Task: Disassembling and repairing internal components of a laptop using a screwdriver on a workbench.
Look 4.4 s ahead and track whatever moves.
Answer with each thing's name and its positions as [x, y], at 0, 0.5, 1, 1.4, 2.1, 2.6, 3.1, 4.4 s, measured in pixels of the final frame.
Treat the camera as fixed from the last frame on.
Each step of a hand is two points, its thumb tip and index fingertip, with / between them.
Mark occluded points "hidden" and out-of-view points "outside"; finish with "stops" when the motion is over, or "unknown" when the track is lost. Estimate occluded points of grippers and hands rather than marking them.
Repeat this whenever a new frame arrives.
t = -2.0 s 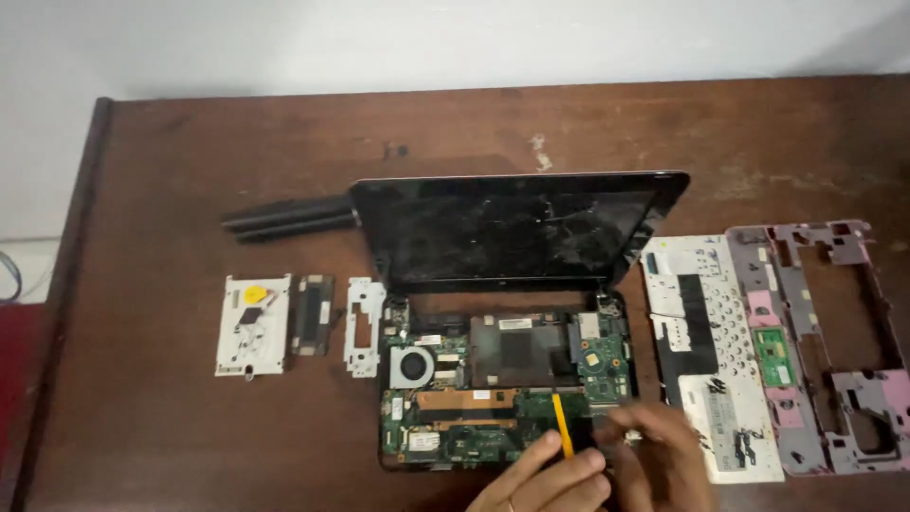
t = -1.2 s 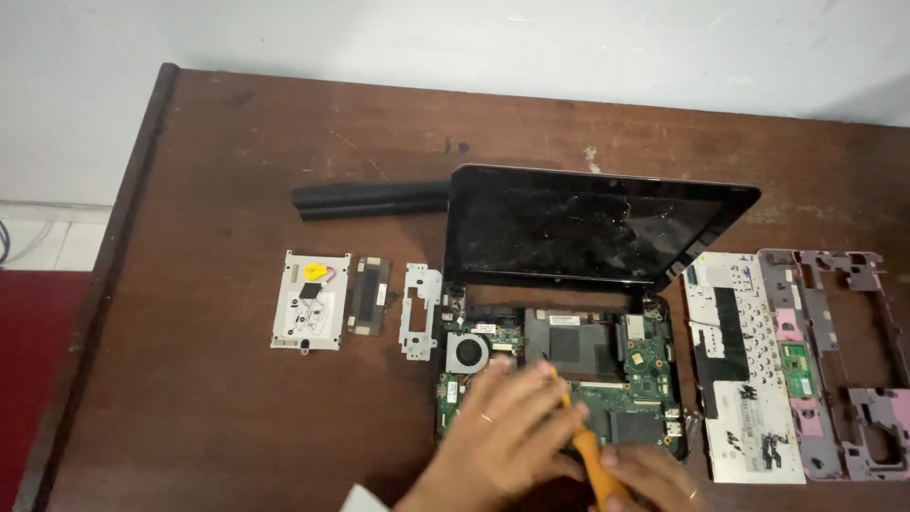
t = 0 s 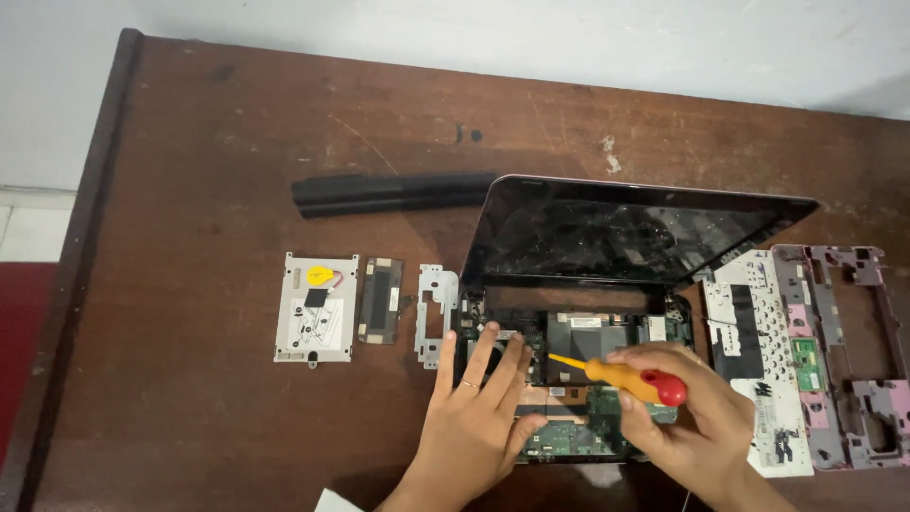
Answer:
yellow screwdriver with red cap: [614, 374] [589, 354] [589, 350] [557, 357] [574, 355] [587, 353] [602, 339] [606, 343]
left hand: [550, 415]/[528, 355] [550, 413]/[530, 350] [551, 411]/[533, 350] [551, 409]/[532, 346] [562, 383]/[566, 358] [562, 357]/[583, 364] [611, 374]/[599, 331] [583, 369]/[604, 354]
right hand: [623, 391]/[627, 359] [598, 373]/[583, 343] [590, 365]/[603, 330] [580, 388]/[568, 381] [529, 338]/[624, 396] [609, 363]/[583, 331] [565, 319]/[642, 369] [564, 363]/[634, 355]

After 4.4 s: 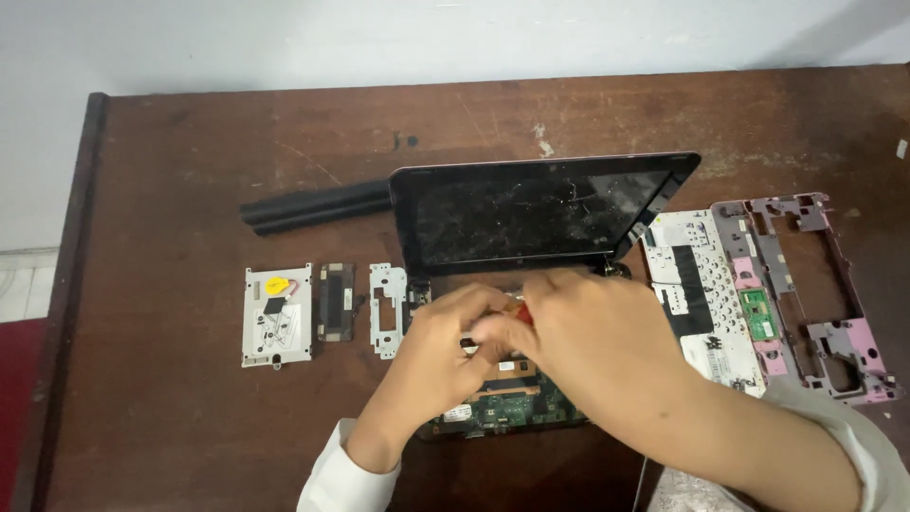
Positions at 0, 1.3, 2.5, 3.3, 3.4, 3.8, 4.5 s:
yellow screwdriver with red cap: [519, 313] hidden hidden hidden hidden hidden [481, 375]
left hand: [502, 340]/[516, 323] [503, 336]/[522, 327] [485, 333]/[506, 330] [492, 336]/[490, 344] [480, 343]/[495, 343] [474, 344]/[516, 328] [505, 381]/[491, 366]
right hand: [480, 335]/[549, 321] [566, 362]/[495, 360] [553, 348]/[514, 335] [564, 364]/[507, 334] [568, 369]/[512, 332] [530, 356]/[508, 330] [749, 424]/[746, 407]

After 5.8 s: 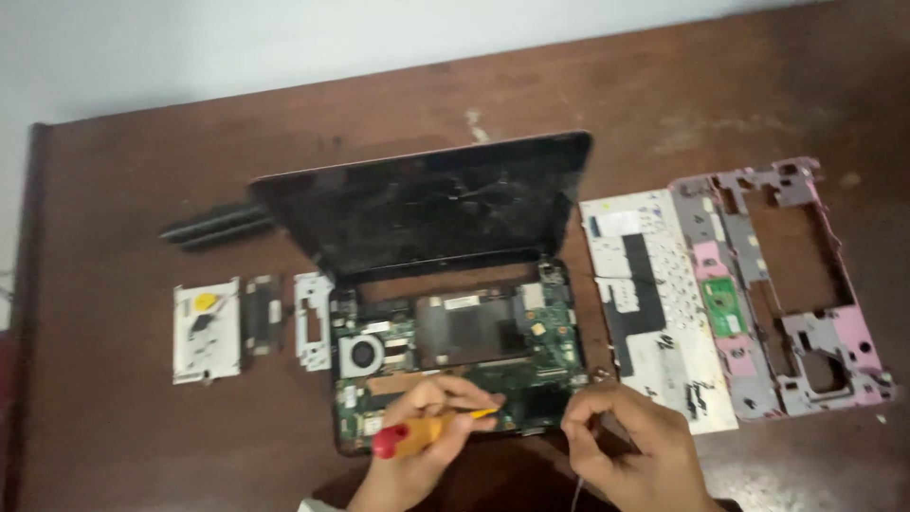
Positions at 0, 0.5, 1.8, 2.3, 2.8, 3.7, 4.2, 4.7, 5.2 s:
yellow screwdriver with red cap: [431, 428] [400, 510] [348, 464] [359, 459] [348, 474] [374, 415] [495, 485] [441, 483] [281, 472]
left hand: [468, 412]/[438, 429] [443, 495]/[408, 503] [398, 445]/[375, 459] [403, 442]/[380, 450] [407, 455]/[369, 468] [402, 473]/[382, 478] [346, 498]/[317, 418] [341, 466]/[321, 414] [342, 482]/[318, 413]
right hand: [571, 418]/[571, 423] [533, 417]/[532, 412] [502, 430]/[499, 416] [494, 440]/[490, 421] [484, 444]/[476, 397] unknown

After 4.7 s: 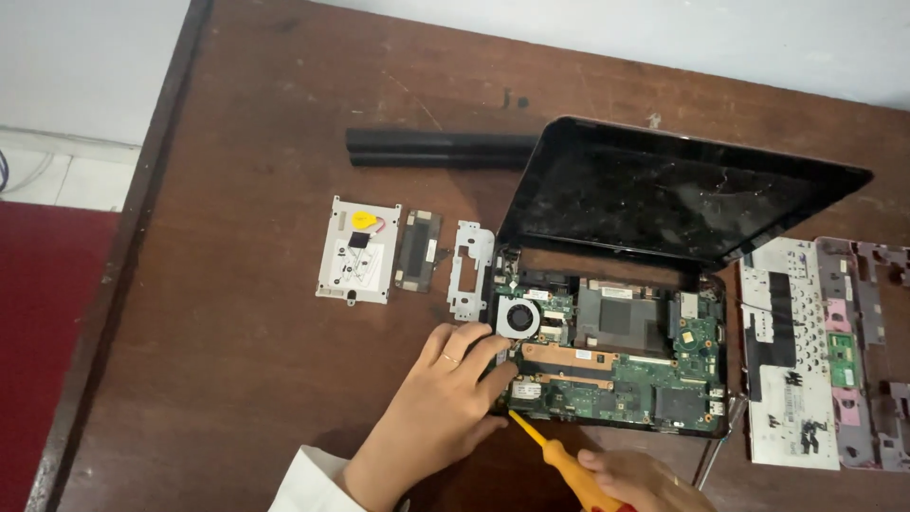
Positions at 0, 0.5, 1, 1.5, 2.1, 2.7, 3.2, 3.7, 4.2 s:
yellow screwdriver with red cap: [567, 465] [531, 416] [555, 428] [558, 414] [546, 433] [546, 432] [547, 432] [543, 439] [540, 446]
left hand: [503, 425]/[509, 368] [513, 441]/[514, 366] [583, 472]/[563, 408] [564, 430]/[580, 401] [566, 457]/[558, 410] [549, 417]/[550, 432] [559, 454]/[545, 407] [560, 422]/[575, 431] [546, 434]/[544, 428]
right hand: outside/[599, 467] [566, 448]/[531, 400] [511, 432]/[565, 408] [571, 457]/[576, 379] [518, 440]/[567, 429] [566, 455]/[513, 436] [495, 456]/[571, 421] [577, 479]/[531, 439] [510, 421]/[566, 446]

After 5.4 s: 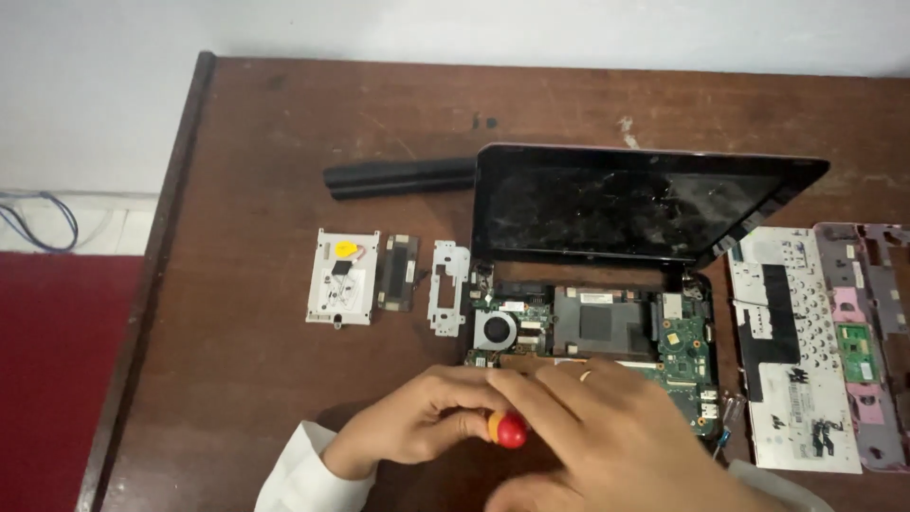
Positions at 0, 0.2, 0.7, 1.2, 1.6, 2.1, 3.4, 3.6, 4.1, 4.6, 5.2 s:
yellow screwdriver with red cap: [505, 427] [503, 427] [498, 427] [491, 444] [485, 458] [478, 475] [707, 418] [710, 416] [741, 415] [803, 432] [818, 465]
small black screw: hidden hidden hidden hidden hidden hidden [594, 424] [599, 422] [625, 418] hidden hidden
left hand: [497, 424]/[503, 432] [493, 418]/[493, 448] [484, 431]/[524, 414] [503, 439]/[513, 443] [458, 412]/[463, 402] [479, 398]/[435, 412] [474, 404]/[464, 372] [475, 400]/[474, 360] [476, 406]/[477, 363] [477, 395]/[484, 372] [603, 450]/[609, 398]
right hand: [478, 502]/[497, 395] [522, 506]/[467, 445] [477, 449]/[501, 409] outside/[453, 461] [438, 495]/[478, 502] outside/[455, 506] [708, 418]/[745, 392] [711, 413]/[752, 387] [739, 407]/[785, 383] [796, 427]/[872, 409] [799, 460]/[853, 466]

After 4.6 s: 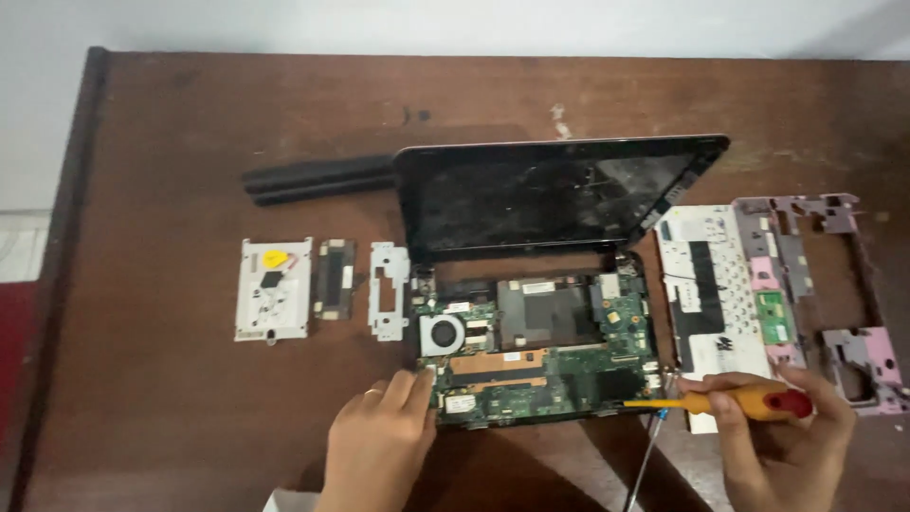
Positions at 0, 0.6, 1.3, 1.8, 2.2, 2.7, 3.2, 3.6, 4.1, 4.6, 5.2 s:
yellow screwdriver with red cap: [722, 402] [735, 434] [733, 434] [730, 398] [788, 381] [793, 375] [788, 380] [783, 379] [775, 383] [750, 389] [628, 393]
small black screw: hidden hidden hidden hidden hidden [702, 414] [695, 421] [691, 421] [687, 427] hidden hidden
left hand: [421, 400]/[426, 376] [548, 440]/[550, 388] [573, 442]/[584, 408] [581, 441]/[587, 410] [598, 433]/[625, 405] [594, 438]/[613, 411] [602, 436]/[608, 409] [598, 442]/[610, 411] [575, 445]/[612, 409] [637, 445]/[625, 380] [628, 382]/[616, 365]
right hand: [717, 399]/[778, 376] [720, 430]/[764, 432] [719, 434]/[769, 426] [747, 396]/[777, 372] [807, 374]/[857, 358] [814, 360]/[841, 335] [810, 365]/[835, 337] [803, 366]/[825, 336] [795, 373]/[817, 339] [755, 386]/[783, 334] [741, 385]/[731, 363]

